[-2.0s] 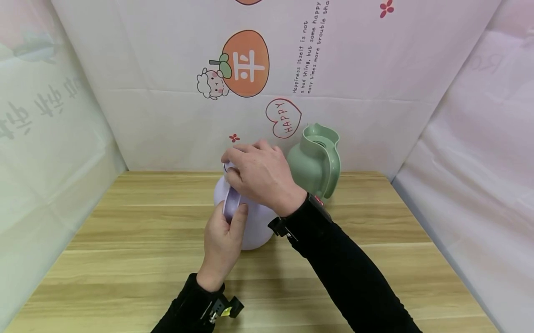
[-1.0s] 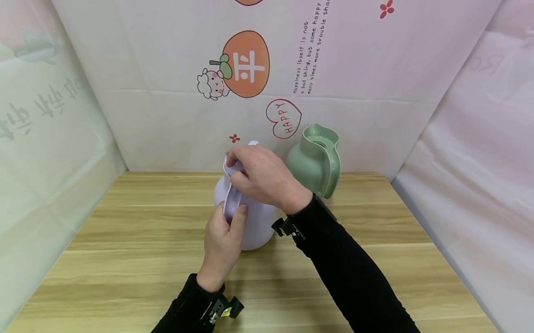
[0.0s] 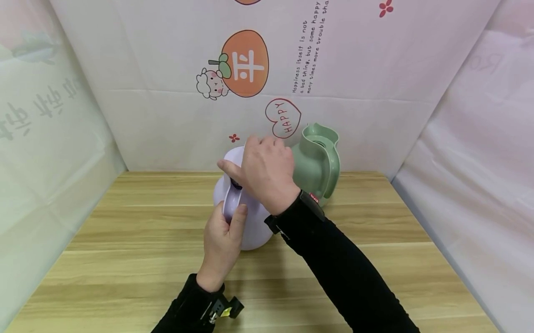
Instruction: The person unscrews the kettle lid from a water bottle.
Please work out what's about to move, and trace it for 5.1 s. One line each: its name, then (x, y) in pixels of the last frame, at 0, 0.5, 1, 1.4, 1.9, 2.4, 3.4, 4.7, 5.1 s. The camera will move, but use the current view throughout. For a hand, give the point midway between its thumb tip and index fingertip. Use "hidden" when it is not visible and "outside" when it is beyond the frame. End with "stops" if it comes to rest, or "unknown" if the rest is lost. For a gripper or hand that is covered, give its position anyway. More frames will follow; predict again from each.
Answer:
right hand: (244, 163) (247, 162) (246, 160) (244, 160) (239, 155) (232, 154) (235, 158) (233, 164) (234, 168)

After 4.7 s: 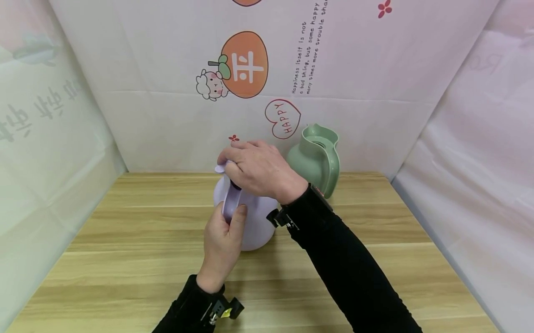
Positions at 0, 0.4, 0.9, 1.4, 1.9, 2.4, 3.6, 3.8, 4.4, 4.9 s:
purple and white kettle lid: (239, 162) (239, 162) (239, 162) (239, 160) (240, 160) (240, 160) (240, 158) (242, 154) (254, 148) (263, 149)
right hand: (233, 164) (233, 168) (233, 167) (233, 167) (241, 167) (237, 165) (245, 160) (244, 152) (259, 138) (270, 137)

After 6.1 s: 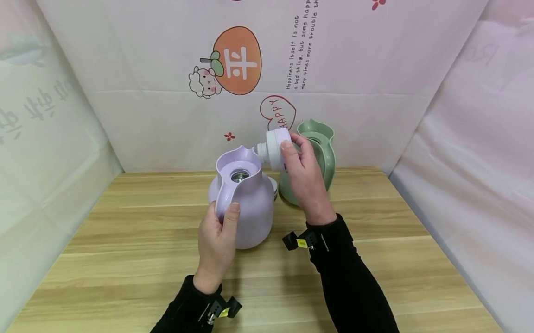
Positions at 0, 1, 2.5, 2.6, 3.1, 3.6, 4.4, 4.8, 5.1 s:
purple kettle: (242, 202) (241, 201) (228, 197) (226, 196) (217, 194) (211, 191) (201, 185) (196, 181) (194, 180)
purple and white kettle lid: (275, 149) (285, 168) (276, 186) (275, 186) (269, 190) (263, 193) (252, 200) (246, 203) (243, 204)
left hand: (239, 207) (235, 206) (217, 198) (216, 197) (207, 194) (201, 191) (192, 182) (187, 177) (186, 176)
right hand: (293, 136) (301, 158) (290, 178) (289, 179) (282, 181) (276, 184) (265, 191) (257, 195) (253, 198)

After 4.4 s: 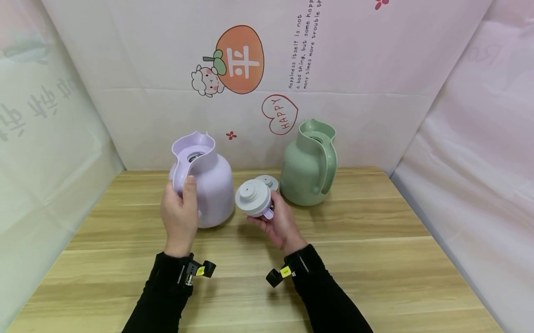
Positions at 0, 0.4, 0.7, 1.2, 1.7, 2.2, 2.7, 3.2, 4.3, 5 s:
purple kettle: (203, 183) (198, 179) (196, 178) (193, 174) (191, 172) (189, 169) stops
purple and white kettle lid: (254, 199) (247, 201) (244, 203) (241, 205) (240, 206) (240, 205) (234, 197) (235, 187) stops
left hand: (194, 181) (190, 176) (188, 174) (185, 168) (181, 165) stops
right hand: (267, 190) (259, 194) (255, 197) (250, 207) (248, 210) (247, 209) (243, 204) (240, 198) (240, 198) (235, 200)

